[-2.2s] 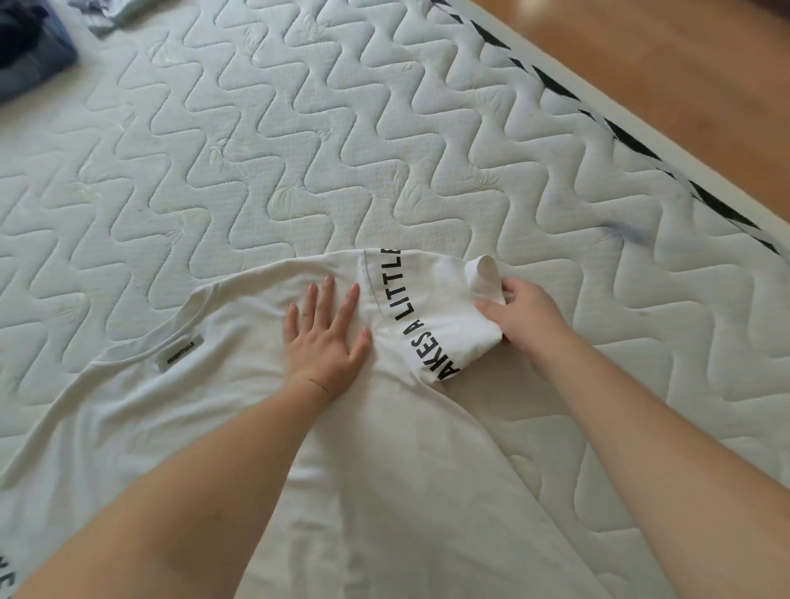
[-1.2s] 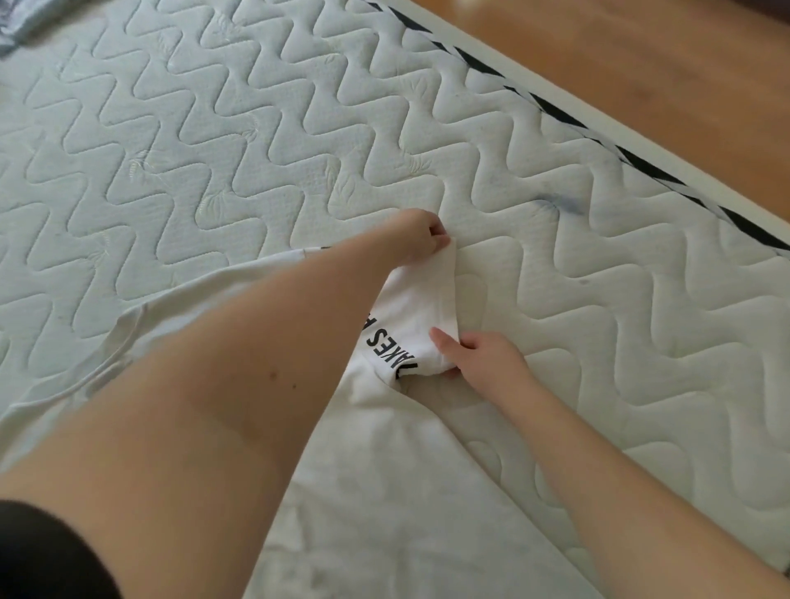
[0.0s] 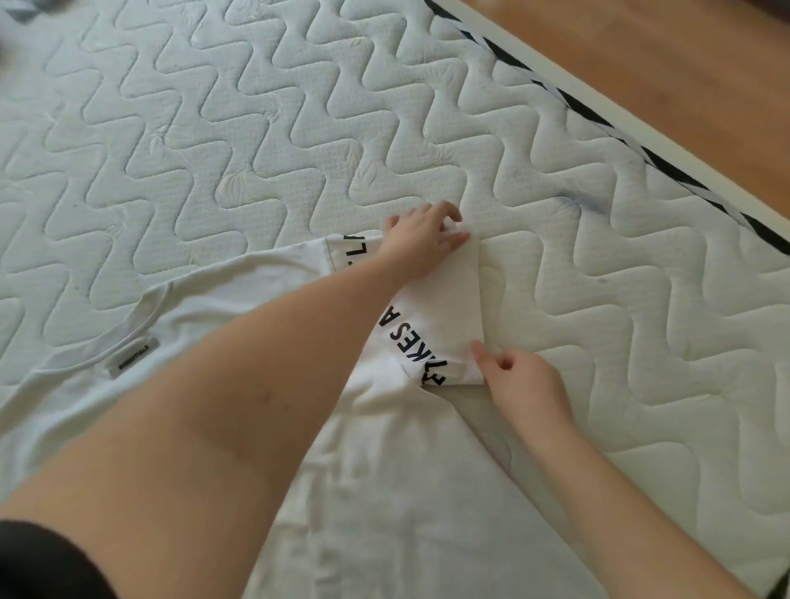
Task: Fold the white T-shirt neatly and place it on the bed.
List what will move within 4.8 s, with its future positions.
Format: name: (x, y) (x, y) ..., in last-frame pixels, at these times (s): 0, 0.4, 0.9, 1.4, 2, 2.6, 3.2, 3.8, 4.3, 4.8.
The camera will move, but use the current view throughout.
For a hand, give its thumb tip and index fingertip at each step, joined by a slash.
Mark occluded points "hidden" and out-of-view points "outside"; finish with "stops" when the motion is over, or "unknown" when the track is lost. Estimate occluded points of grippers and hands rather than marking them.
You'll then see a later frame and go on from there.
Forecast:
white T-shirt with black lettering: (327, 469) (284, 458) (273, 465) (276, 481) (284, 537) (284, 537) (310, 436) (317, 439) (282, 477) (240, 480)
left hand: (460, 227)/(454, 223) (246, 267)/(229, 248) (176, 273)/(165, 278) (159, 281)/(136, 259) outside outside outside outside outside outside
right hand: (476, 342)/(488, 380) (342, 263)/(343, 252) (324, 229)/(332, 222) (336, 289)/(331, 257) outside/(185, 501) outside (20, 377)/outside (22, 370)/(23, 357) outside outside

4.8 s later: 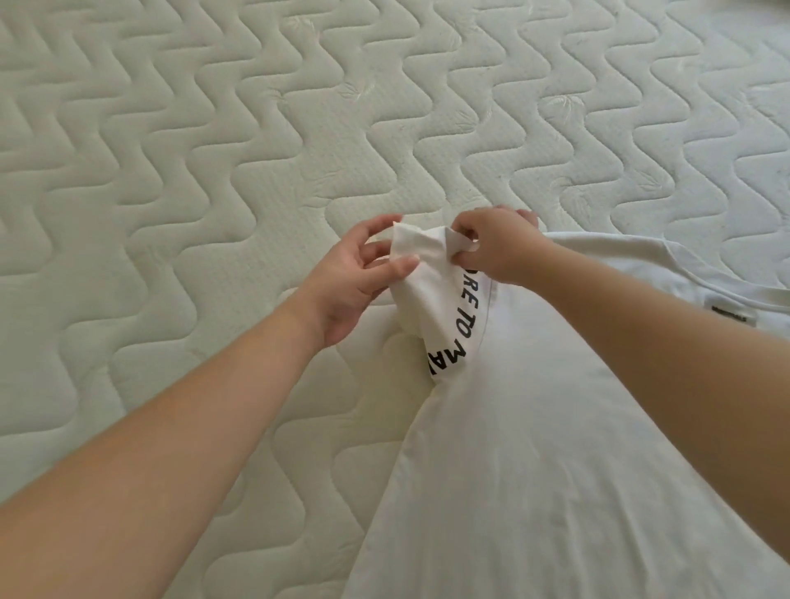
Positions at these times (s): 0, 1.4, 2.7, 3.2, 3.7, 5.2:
white T-shirt with black lettering: (592, 451) (630, 478) (648, 493) (635, 484) (635, 454) (609, 470)
left hand: (415, 267)/(404, 228) (396, 350)/(389, 350) (452, 437)/(446, 412) (388, 386)/(382, 387) (406, 295)/(405, 271) (388, 340)/(370, 354)
right hand: (454, 251)/(453, 243) (462, 422)/(457, 411) (466, 376)/(452, 404) (456, 392)/(469, 423) (451, 315)/(457, 305) (487, 245)/(477, 224)

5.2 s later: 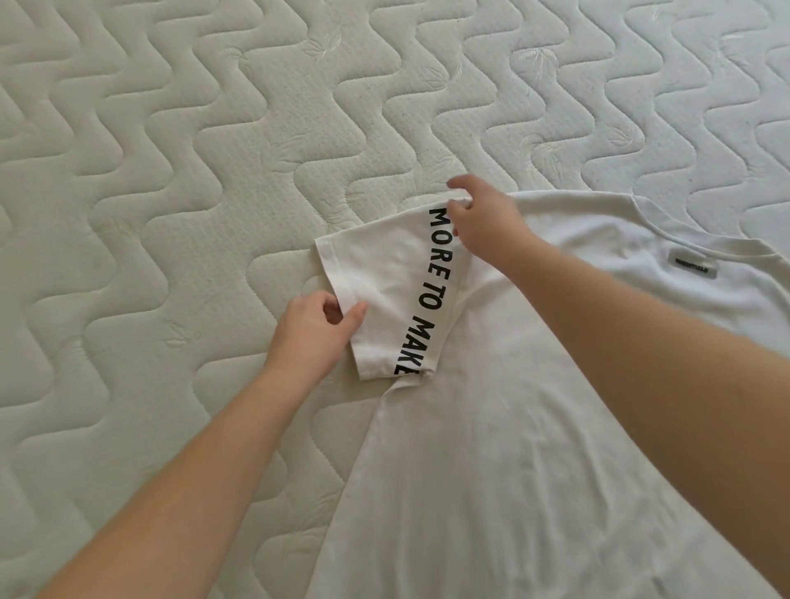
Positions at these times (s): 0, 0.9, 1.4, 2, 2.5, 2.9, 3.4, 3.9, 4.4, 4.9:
white T-shirt with black lettering: (580, 420) (638, 489) (721, 523) (666, 454) (661, 475) (695, 474) (704, 514) (768, 545) (714, 556) (712, 560)
left hand: (360, 302)/(344, 317) (446, 479)/(445, 453) (582, 548)/(575, 492) (524, 305)/(526, 298) (575, 242)/(581, 204) (599, 227)/(597, 185) (614, 402)/(622, 392) (548, 526)/(550, 515) outside outside
right hand: (456, 204)/(447, 184) (519, 234)/(524, 245) (654, 306)/(657, 304) (618, 264)/(611, 262) (566, 317)/(573, 282) (692, 373)/(697, 370) (666, 341)/(688, 332) (675, 446)/(669, 440) outside outside

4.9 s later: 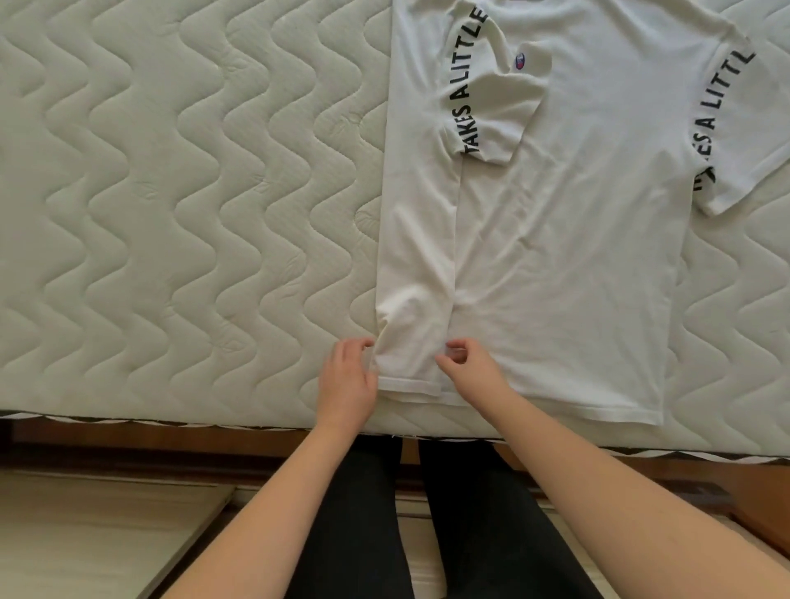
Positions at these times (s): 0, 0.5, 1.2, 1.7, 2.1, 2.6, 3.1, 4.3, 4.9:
white T-shirt with black lettering: (537, 198) (531, 206) (531, 205) (532, 203) (531, 208) (530, 212) (533, 210) (525, 208) (536, 172)
left hand: (367, 370)/(371, 344) (409, 402)/(377, 350) (371, 396)/(367, 378) (379, 365)/(363, 352) (370, 355)/(364, 355) (380, 385)/(377, 386) (381, 353)/(368, 356) (414, 96)/(425, 57) outside/(418, 38)
right hand: (437, 354)/(445, 347) (426, 359)/(422, 355) (437, 375)/(436, 392) (439, 322)/(445, 326) (429, 362)/(431, 366) (438, 383)/(441, 383) (443, 346)/(456, 362) (505, 91)/(554, 81) (450, 145)/(435, 133)

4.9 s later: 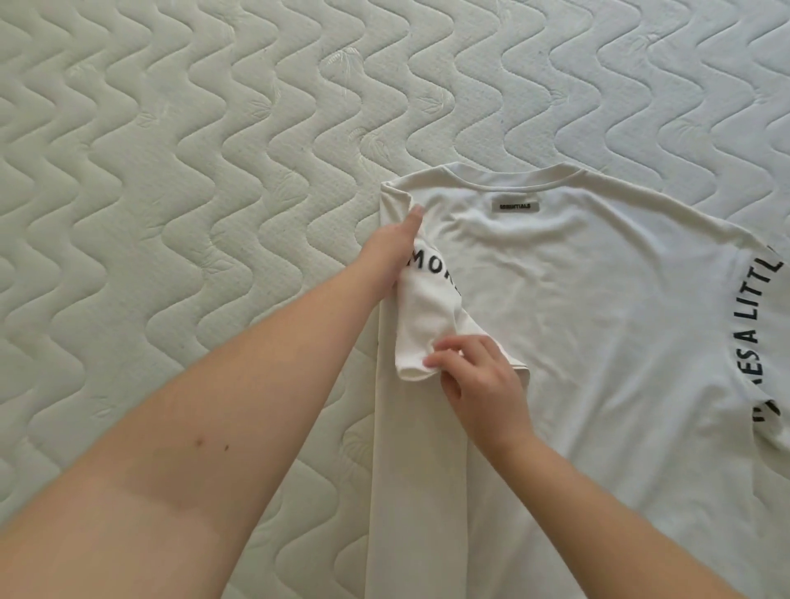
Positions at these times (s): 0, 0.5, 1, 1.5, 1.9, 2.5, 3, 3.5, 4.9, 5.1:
white T-shirt with black lettering: (562, 408) (574, 407) (585, 414) (579, 430) (591, 431) (570, 400) (543, 367) (565, 388) (568, 434) (587, 457)
left hand: (422, 208)/(412, 235) (406, 224)/(405, 240) (403, 311)/(400, 315) (420, 344)/(396, 327) (391, 355)/(369, 335) (400, 250)/(394, 212) (405, 231)/(401, 193) (407, 229)/(405, 191) outside/(653, 596) outside
right hand: (453, 366)/(435, 359) (479, 390)/(482, 328) (510, 393)/(493, 379) (497, 404)/(499, 417) (515, 414)/(513, 380) (433, 310)/(432, 266) (411, 304)/(424, 264) (437, 390)/(452, 349) outside outside

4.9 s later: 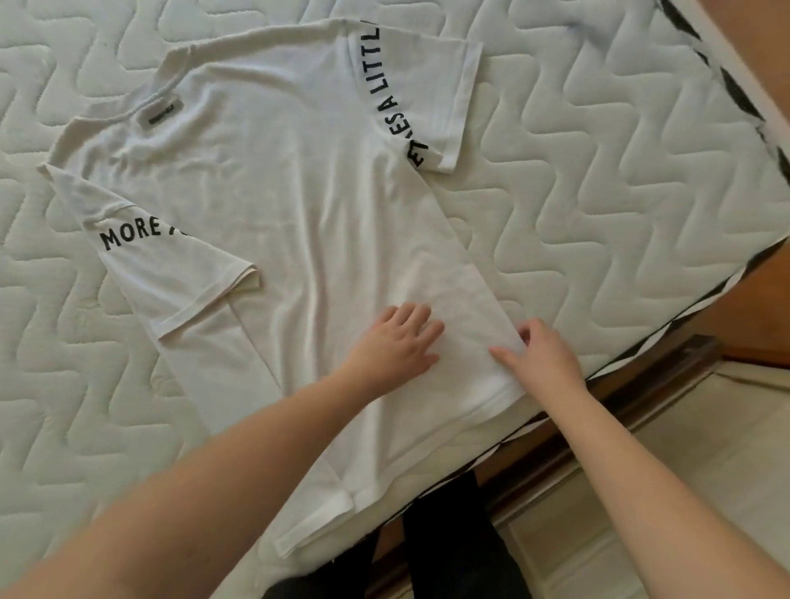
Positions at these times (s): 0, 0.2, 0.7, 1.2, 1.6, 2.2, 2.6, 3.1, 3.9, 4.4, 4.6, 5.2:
white T-shirt with black lettering: (315, 266) (333, 272) (343, 270) (349, 260) (343, 253) (275, 249) (263, 261) (263, 280) (276, 287) (293, 292) (299, 297) (287, 300)
left hand: (427, 359)/(426, 332) (442, 417)/(428, 399) (475, 390)/(448, 395) (395, 158)/(393, 143) (361, 110)/(365, 114) (265, 48)/(270, 87) (209, 132)/(216, 133) (219, 161)/(200, 151) (180, 145)/(172, 130) (371, 251)/(363, 256) (387, 252)/(383, 247) (393, 317)/(386, 314)
right hand: (489, 346)/(515, 337) (512, 371)/(523, 370) (512, 343)/(529, 347) (459, 173)/(473, 163) (415, 103)/(421, 115) (278, 190)/(267, 198) (269, 231)/(253, 232) (281, 252)/(264, 235) (412, 299)/(386, 251) (482, 351)/(477, 308) (500, 370)/(501, 338) (462, 413)/(493, 381)

